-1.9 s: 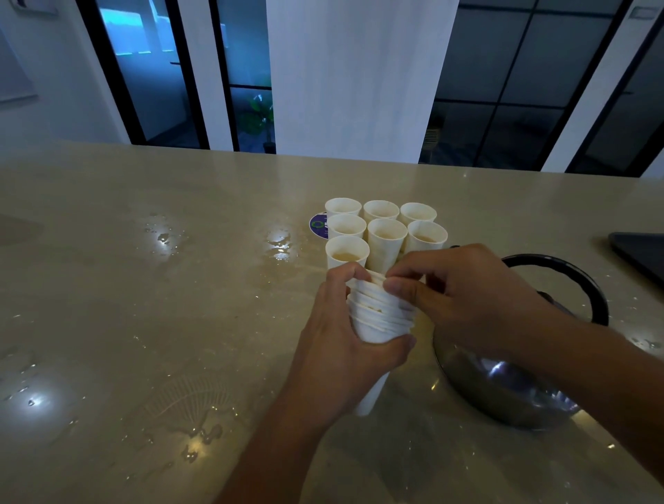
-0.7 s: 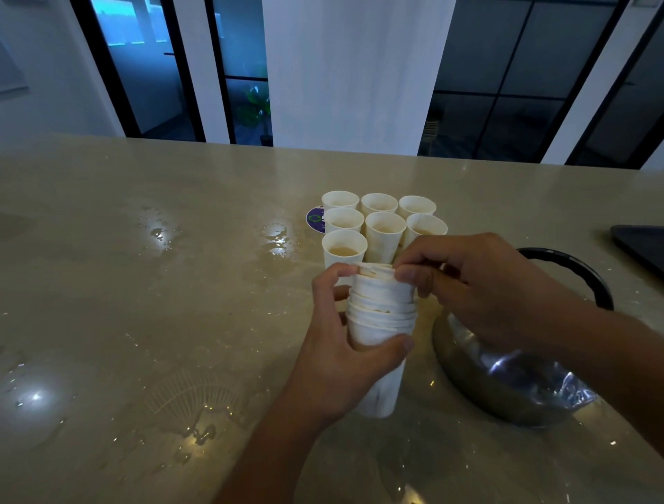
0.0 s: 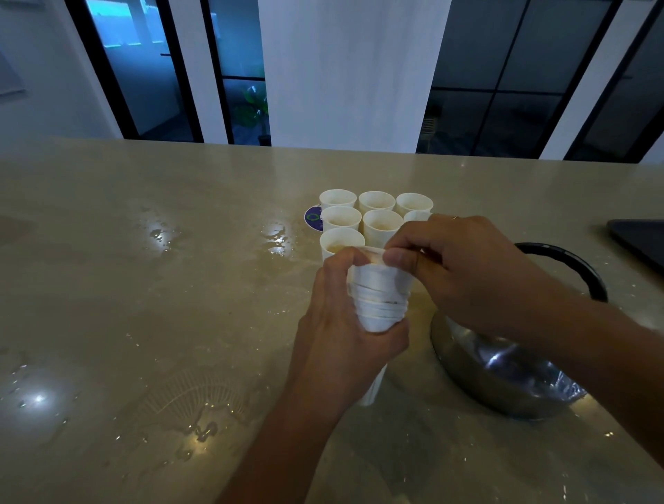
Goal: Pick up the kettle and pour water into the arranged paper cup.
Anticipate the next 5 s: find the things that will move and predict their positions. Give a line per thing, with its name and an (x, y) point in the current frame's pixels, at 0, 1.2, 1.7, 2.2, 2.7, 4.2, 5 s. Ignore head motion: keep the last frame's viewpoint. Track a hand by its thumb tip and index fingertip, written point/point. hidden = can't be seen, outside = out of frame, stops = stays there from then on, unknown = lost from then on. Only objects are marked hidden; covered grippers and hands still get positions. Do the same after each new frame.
stainless steel kettle with black handle: (514, 351) (514, 351) (514, 351) (536, 343) (536, 352) (519, 299) (509, 283)
stack of white paper cups: (378, 317) (347, 298) (309, 286) (316, 309) stops
left hand: (421, 324)/(370, 264) (382, 314)/(337, 244) (338, 304)/(298, 232) (432, 275)/(398, 183) (504, 250)/(501, 242) (460, 203)/(446, 194) (446, 200)/(428, 193)
right hand: (385, 246)/(377, 257) (395, 252)/(389, 255) (446, 230)/(443, 206) (525, 235)/(509, 243) (533, 237)/(535, 259) (484, 173)/(482, 190) (442, 169)/(483, 189)

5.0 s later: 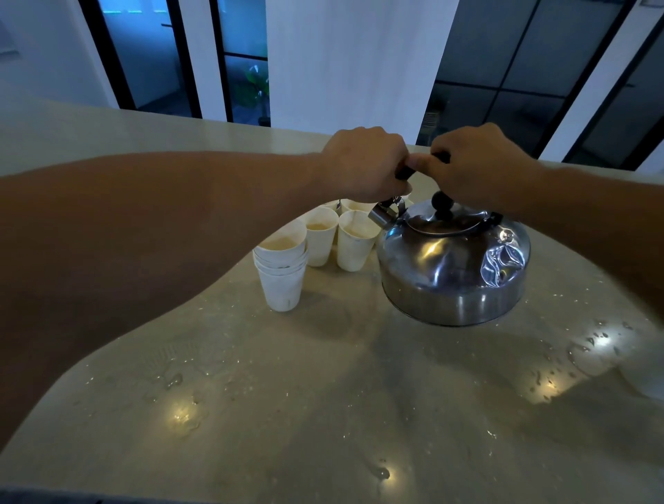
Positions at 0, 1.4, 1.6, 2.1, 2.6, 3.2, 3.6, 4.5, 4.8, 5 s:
stainless steel kettle with black handle: (453, 258) (454, 254) (456, 254) (456, 257) (478, 258) (543, 315) (540, 325) (533, 304) stops
stack of white paper cups: (281, 272) (281, 272) (281, 272) (281, 272) (281, 272) (281, 272) (281, 272) (281, 272) (280, 262) (299, 269)
white paper cup: hidden hidden hidden hidden hidden hidden hidden (285, 237) (281, 239) (303, 238)
left hand: (412, 183)/(396, 174) (412, 184)/(392, 179) (412, 183)/(391, 179) (411, 184)/(394, 182) (451, 174)/(439, 165) (526, 241)/(512, 226) (525, 254)/(510, 240) (265, 228)/(244, 200) (314, 286)/(271, 227) (328, 284)/(294, 233)
right hand: (408, 152)/(445, 174) (402, 154)/(442, 175) (402, 154)/(442, 175) (402, 157)/(441, 177) (481, 134)/(493, 175) (577, 210)/(575, 240) (574, 227)/(579, 262) (357, 256)/(353, 243) (307, 256)/(291, 242) (325, 245)/(315, 245)

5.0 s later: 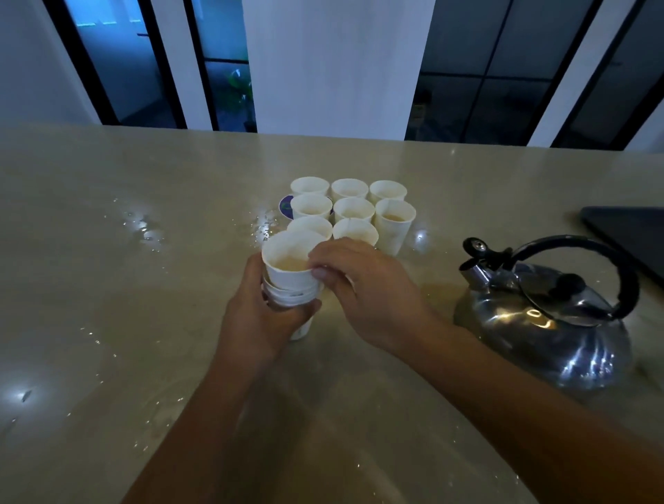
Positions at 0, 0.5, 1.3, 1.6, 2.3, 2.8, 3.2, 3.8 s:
stainless steel kettle with black handle: (546, 317) (546, 317) (546, 317) (546, 317) (565, 338) (568, 324) (538, 290) (518, 277)
stack of white paper cups: (292, 291) (297, 287) (314, 280) (321, 301) stops
white paper cup: (293, 260) (404, 248) (397, 249) (412, 249) stops
left hand: (325, 306)/(284, 252) (323, 313)/(286, 252) (348, 303)/(280, 223) (435, 250)/(424, 170) (532, 250)/(518, 249) (530, 226)/(511, 220) (493, 191)/(470, 181) (459, 195)/(437, 190)
right hand: (318, 266)/(307, 266) (419, 239)/(417, 242) (395, 249)/(398, 217) (500, 212)/(495, 204) (571, 245)/(584, 267) (565, 216)/(581, 250) (511, 173)/(546, 205) (466, 173)/(514, 193)

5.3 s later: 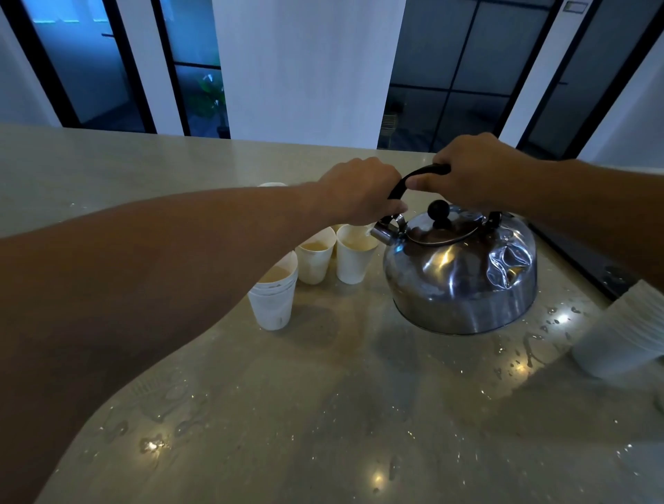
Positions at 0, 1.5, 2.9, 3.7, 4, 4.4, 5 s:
stainless steel kettle with black handle: (460, 268) (466, 309) (472, 300) stops
stack of white paper cups: (273, 294) hidden (245, 288) (202, 322) (198, 331) (206, 327) (222, 329)
white paper cup: hidden hidden (254, 268) (269, 264) (270, 290) (262, 282) (252, 274)
left hand: (407, 200)/(388, 194) (460, 236)/(440, 231) (268, 314)/(239, 250) (222, 344)/(191, 284) (215, 347)/(175, 290) (229, 352)/(183, 290) (247, 355)/(202, 293)
right hand: (404, 178)/(442, 192) (510, 226)/(511, 244) (276, 273)/(263, 273) (306, 241)/(297, 242) (292, 290)/(282, 287) (280, 292)/(273, 283) (299, 296)/(287, 256)

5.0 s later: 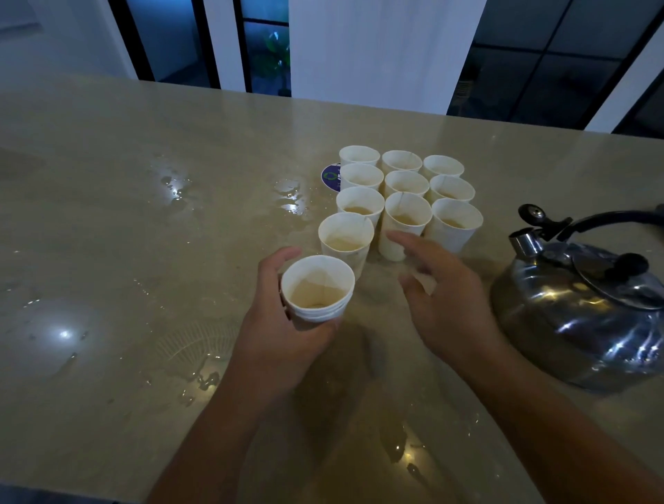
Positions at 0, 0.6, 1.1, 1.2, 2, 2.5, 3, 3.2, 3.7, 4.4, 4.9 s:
stainless steel kettle with black handle: (586, 303) (586, 303) (579, 309) (572, 308) (576, 334) (552, 292) (500, 262) (497, 251) (496, 242) (500, 245) (507, 248)
stack of white paper cups: (316, 296) (371, 317) (369, 322) (369, 324) (366, 332) stops
left hand: (343, 328)/(306, 257) (413, 372)/(375, 258) (608, 250)/(614, 191) (600, 240)/(595, 204) (603, 243)/(601, 236) (551, 188)/(527, 188) (461, 157)/(427, 157) (443, 147)/(414, 148) (419, 142)/(394, 146) (428, 147)/(402, 149) (425, 154)/(399, 159)
right hand: (398, 272)/(391, 226) (478, 301)/(474, 255) (634, 213)/(631, 190) (646, 207)/(633, 202) (633, 221)/(638, 249) (597, 156)/(602, 184) (475, 117)/(501, 138) (447, 109)/(479, 126) (418, 108)/(455, 118) (416, 116)/(451, 127) (414, 124)/(453, 133)

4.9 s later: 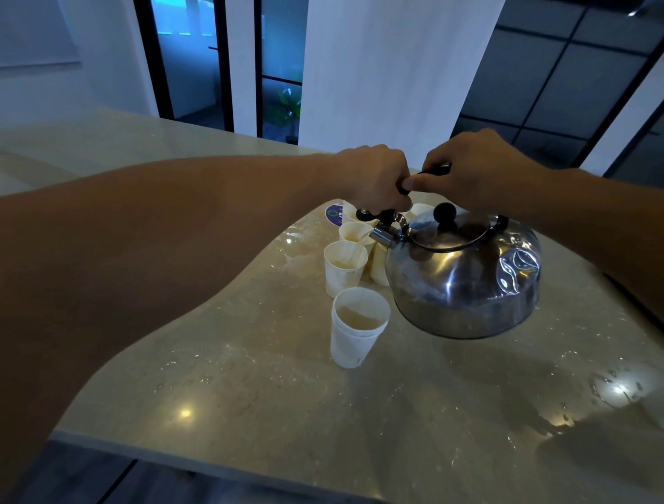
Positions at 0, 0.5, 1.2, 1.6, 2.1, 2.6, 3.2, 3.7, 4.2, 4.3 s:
stainless steel kettle with black handle: (463, 270) (465, 273) (457, 271) (524, 288) (576, 357) (572, 343) (577, 336) stops
stack of white paper cups: (357, 327) (357, 327) (357, 327) (357, 327) (357, 327) (357, 327) (357, 327) (360, 319) (402, 301) (402, 305)
left hand: (407, 200)/(389, 202) (407, 201)/(390, 206) (413, 192)/(396, 193) (493, 196)/(474, 191) (560, 278)/(541, 271) (560, 276)/(549, 271) (369, 289)/(403, 232) (383, 348)/(359, 291) (426, 335)/(403, 261) (424, 344)/(399, 270)
right hand: (399, 180)/(426, 188) (399, 181)/(427, 189) (415, 164)/(439, 180) (540, 137)/(546, 193) (615, 255)/(619, 289) (613, 257)/(603, 283) (453, 297)/(439, 284) (395, 321)/(384, 315) (443, 299)/(439, 289) (442, 305)/(431, 294)

